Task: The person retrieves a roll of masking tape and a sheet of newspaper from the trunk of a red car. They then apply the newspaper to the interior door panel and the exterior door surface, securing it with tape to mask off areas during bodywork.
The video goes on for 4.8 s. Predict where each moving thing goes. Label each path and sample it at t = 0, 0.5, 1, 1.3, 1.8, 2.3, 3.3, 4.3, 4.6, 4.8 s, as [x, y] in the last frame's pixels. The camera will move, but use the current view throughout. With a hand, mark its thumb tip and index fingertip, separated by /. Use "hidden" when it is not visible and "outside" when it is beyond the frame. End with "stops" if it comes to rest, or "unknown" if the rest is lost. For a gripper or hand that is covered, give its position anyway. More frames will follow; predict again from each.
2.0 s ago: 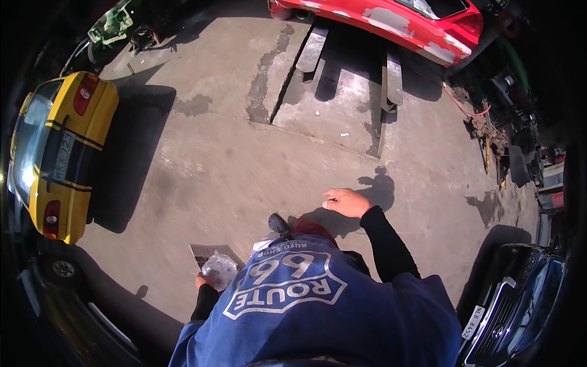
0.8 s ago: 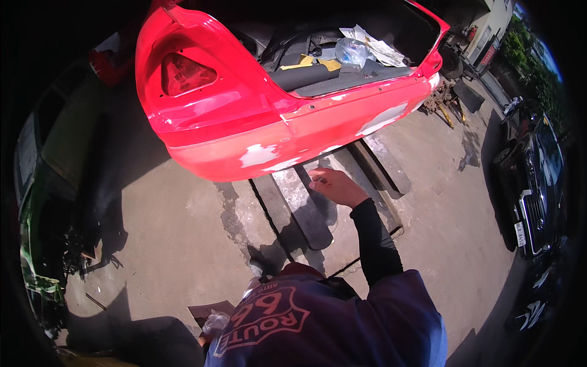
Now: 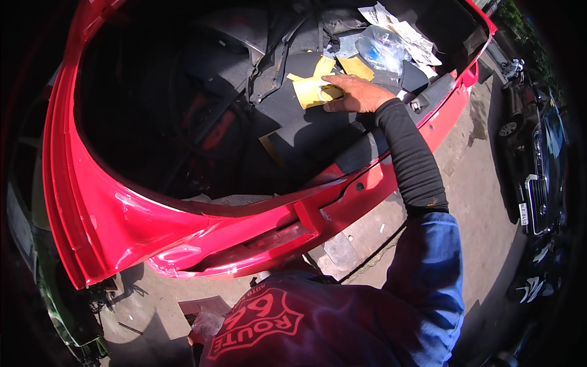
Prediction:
masking tape roll: [324, 68] [332, 63] [410, 65] [388, 84] [401, 71] [414, 59] [395, 37] [375, 74] [367, 84] [365, 85]
right hand: [330, 107]/[327, 76] [330, 79]/[337, 77] [389, 68]/[396, 73] [374, 84]/[387, 86] [365, 95]/[373, 93] [400, 54]/[410, 59] [397, 46]/[399, 43] [369, 77]/[380, 75] [363, 87]/[376, 86] [361, 89]/[372, 86]

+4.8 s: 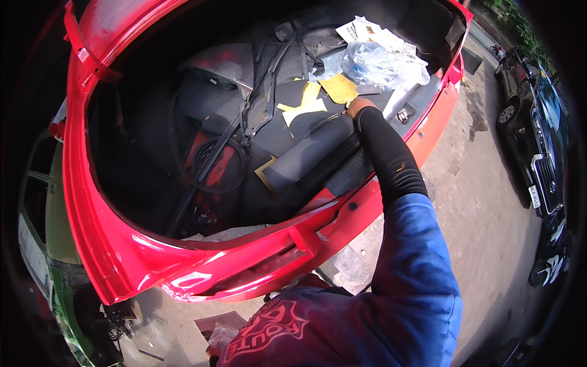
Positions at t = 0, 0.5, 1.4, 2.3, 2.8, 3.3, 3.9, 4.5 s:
folded newspaper with colour photo: hidden hidden [224, 325] [225, 324] [208, 337] [131, 330] [84, 297] [68, 222]
clear plastic bag: hidden hidden [226, 337] [229, 337] [210, 342] [137, 342] [95, 314] [70, 239]
masking tape roll: [351, 105] [357, 100] [361, 77] [336, 19] [285, 118] hidden [84, 279] [69, 202]
dark sandpaper sheet with yellow back: [287, 136] [287, 136] [294, 114] [251, 99] [251, 136] hidden hidden hidden
right hand: [343, 113]/[354, 107] [351, 116]/[356, 113] [351, 87]/[357, 82] [312, 59]/[310, 36] [289, 138]/[285, 118] outside [84, 289]/[84, 275] [70, 211]/[70, 210]

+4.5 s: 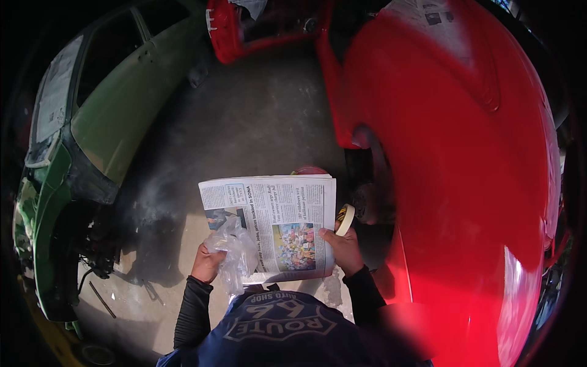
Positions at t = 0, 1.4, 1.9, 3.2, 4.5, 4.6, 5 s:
folded newspaper with colour photo: [271, 228] [293, 50] [306, 37] [337, 32] [357, 33] stops
clear plastic bag: [233, 252] [228, 83] [265, 43] [328, 15] [353, 21] stops
masking tape roll: [344, 220] [311, 38] [319, 26] [340, 20] [357, 23] stops
masking tape roll: hidden hidden hidden [325, 18] [353, 22] stops
left hand: [224, 252]/[226, 237] [225, 80]/[220, 83] [260, 40]/[259, 42] [323, 13]/[326, 16] [348, 18]/[351, 20] [350, 15]/[352, 15] [348, 21]/[351, 24]
right hand: [321, 232]/[318, 224] [302, 39]/[302, 39] [312, 27]/[312, 27] [337, 20]/[339, 22] [352, 21]/[352, 23] stops

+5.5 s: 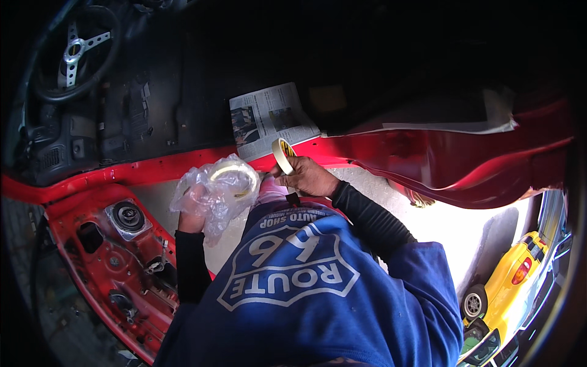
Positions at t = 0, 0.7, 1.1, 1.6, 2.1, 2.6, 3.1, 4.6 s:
folded newspaper with colour photo: [271, 119] [263, 102] stops
clear plastic bag: [216, 195] [262, 107] [298, 93] [289, 98] [268, 146] [259, 146] [257, 128] [241, 143]
masking tape roll: [284, 156] [317, 137] [339, 158] [335, 153] [325, 126] [324, 123] [327, 113] [293, 121]
masking tape roll: [233, 181] [295, 136] [320, 151] [316, 149] [295, 132] [277, 119] [286, 95] [236, 136]
dark sandpaper sheet with yellow back: [327, 98] [327, 98] [327, 98] [325, 91] [255, 82] [226, 160] [182, 139] [224, 175]
left hand: [220, 192]/[217, 174] [246, 94]/[249, 87] [304, 85]/[313, 74] [304, 84]/[306, 81] [213, 60]/[215, 56] [217, 125]/[230, 120] [170, 106]/[181, 101] [220, 142]/[227, 130]
right hand: [274, 188]/[269, 174] [295, 147]/[300, 145] [316, 162]/[322, 161] [315, 161]/[322, 159] [297, 137]/[310, 118] [299, 140]/[302, 117] [319, 123]/[309, 95] [270, 141]/[275, 144]

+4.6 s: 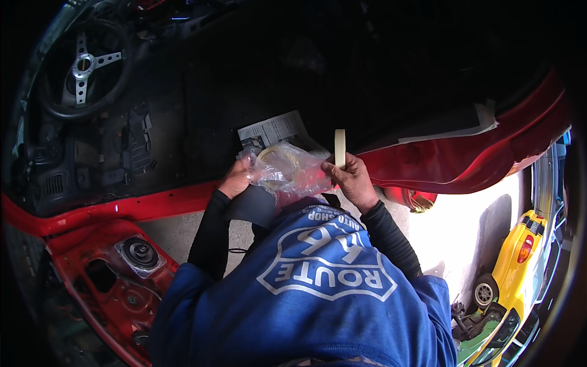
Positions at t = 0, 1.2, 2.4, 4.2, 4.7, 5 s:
folded newspaper with colour photo: [278, 136] [278, 136] [278, 136] [340, 98] [348, 96] [329, 93]
clear plastic bag: [283, 172] [302, 125] [297, 49] stops
masking tape roll: [340, 149] [324, 104] [332, 94] [357, 68] [380, 69] hidden
masking tape roll: [278, 165] [279, 130] [321, 120] [326, 134] stops
dark sandpaper sheet with yellow back: [252, 206] [234, 166] [246, 163] [271, 147] [306, 119] hidden
left hand: [264, 171]/[267, 161] [253, 126]/[269, 117] [243, 134]/[245, 137] [260, 118]/[259, 121] [286, 97]/[277, 95] [283, 108]/[278, 81]
right hand: [323, 166]/[325, 169] [315, 106]/[316, 106] [317, 101]/[321, 98] [332, 80]/[339, 84] [353, 91]/[356, 84] [336, 66]/[336, 61]

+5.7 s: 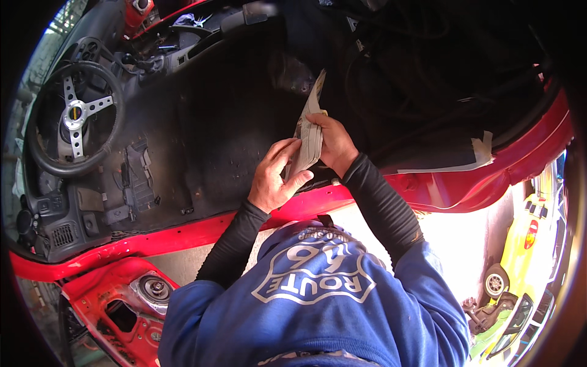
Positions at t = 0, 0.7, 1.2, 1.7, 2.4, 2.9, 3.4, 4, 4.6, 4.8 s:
folded newspaper with colour photo: [307, 133] [290, 140] [298, 141] [279, 175] [204, 124] [252, 60] [262, 130] [220, 180] [179, 174] [185, 168]
masking tape roll: hidden [324, 106] [319, 122] [302, 138] [352, 128] [364, 106] [387, 57] [312, 63] [203, 190] [209, 183]
left hand: [310, 172]/[300, 143] [318, 264]/[322, 248] [290, 181]/[286, 178] [271, 178]/[274, 179] [205, 148]/[206, 145] unknown
right hand: [309, 117]/[301, 118] [307, 120]/[302, 114] [303, 136]/[299, 126] [294, 143]/[289, 142] [319, 156]/[332, 126] [352, 89]/[356, 76] [356, 127]/[351, 96] [270, 84]/[281, 59] [206, 241]/[189, 200] [206, 234]/[189, 194]

